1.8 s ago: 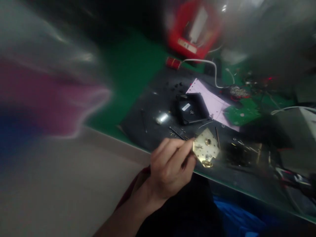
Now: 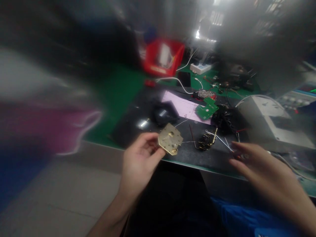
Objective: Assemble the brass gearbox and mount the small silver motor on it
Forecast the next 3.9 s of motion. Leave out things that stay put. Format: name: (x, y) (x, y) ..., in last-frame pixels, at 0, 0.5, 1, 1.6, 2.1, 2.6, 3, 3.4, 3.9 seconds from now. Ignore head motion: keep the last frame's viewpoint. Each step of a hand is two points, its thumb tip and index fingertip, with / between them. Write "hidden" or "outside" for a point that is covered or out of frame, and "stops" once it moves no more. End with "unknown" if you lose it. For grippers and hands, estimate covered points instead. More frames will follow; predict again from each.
brass plate with small silver motor: (170, 139) (169, 134) (166, 124) (152, 130) (155, 138) (174, 140) (189, 139) (203, 147) (207, 153)
brass gearbox base with dark gears: (207, 140) (207, 140) (207, 140) (207, 140) (207, 140) (208, 140) (214, 144) (227, 153) (224, 156)
left hand: (167, 148)/(161, 138) (164, 139)/(161, 131) (163, 128)/(166, 126) (149, 137)/(147, 135) (147, 143)/(143, 135) (169, 138)/(170, 132) (183, 135)/(188, 131) (197, 142)/(201, 136) (200, 147)/(204, 141)
right hand: (236, 165)/(236, 148) (215, 154)/(220, 134) (211, 162)/(213, 148) (168, 153)/(169, 153) (206, 156)/(209, 149) (208, 149)/(216, 130) (214, 154)/(219, 135) (224, 167)/(228, 142) (222, 171)/(227, 144)

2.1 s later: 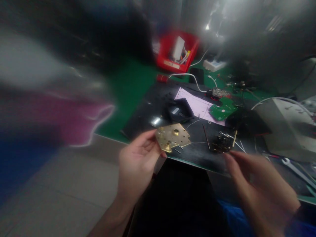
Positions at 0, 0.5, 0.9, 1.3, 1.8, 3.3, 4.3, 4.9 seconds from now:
brass plate with small silver motor: (173, 137) (193, 141) (208, 140) (225, 150) (228, 156) (231, 154) stops
brass gearbox base with dark gears: (225, 142) (225, 142) (232, 146) (249, 158) (245, 161) (237, 155) stops
left hand: (164, 142)/(160, 132) (188, 138)/(189, 132) (202, 135)/(207, 131) (218, 144)/(222, 138) (220, 149)/(224, 144) (221, 148)/(227, 143) stops
right hand: (227, 160)/(231, 153) (226, 152)/(233, 133) (232, 158)/(237, 137) (245, 172)/(249, 146) (242, 177)/(248, 148) (236, 171)/(241, 145) stops

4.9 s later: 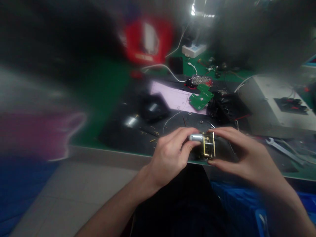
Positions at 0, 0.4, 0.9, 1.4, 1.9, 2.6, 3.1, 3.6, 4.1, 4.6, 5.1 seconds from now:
brass plate with small silver motor: (204, 145) (205, 146) (209, 144) (226, 146) (222, 146) (213, 147) (211, 149) (209, 146) (212, 155) (213, 159) (211, 152)
brass gearbox base with dark gears: (211, 145) (211, 146) (215, 144) (228, 147) (224, 147) (212, 142) (211, 144) (209, 143) (213, 146) (215, 151) (213, 145)
left hand: (195, 142)/(200, 134) (196, 143)/(200, 135) (203, 142)/(204, 129) (210, 144)/(204, 132) (207, 147)/(212, 143) (204, 151)/(200, 142) (204, 151)/(199, 142) (204, 147)/(199, 140) (198, 152)/(196, 141) (200, 156)/(201, 145) (202, 156)/(202, 140)
right hand: (212, 161)/(212, 135) (212, 160)/(211, 134) (213, 161)/(214, 134) (235, 164)/(231, 127) (234, 165)/(228, 128) (227, 151)/(223, 137) (226, 149)/(220, 139) (222, 146)/(218, 138) (236, 164)/(230, 147) (237, 173)/(236, 156) (226, 163)/(223, 144)

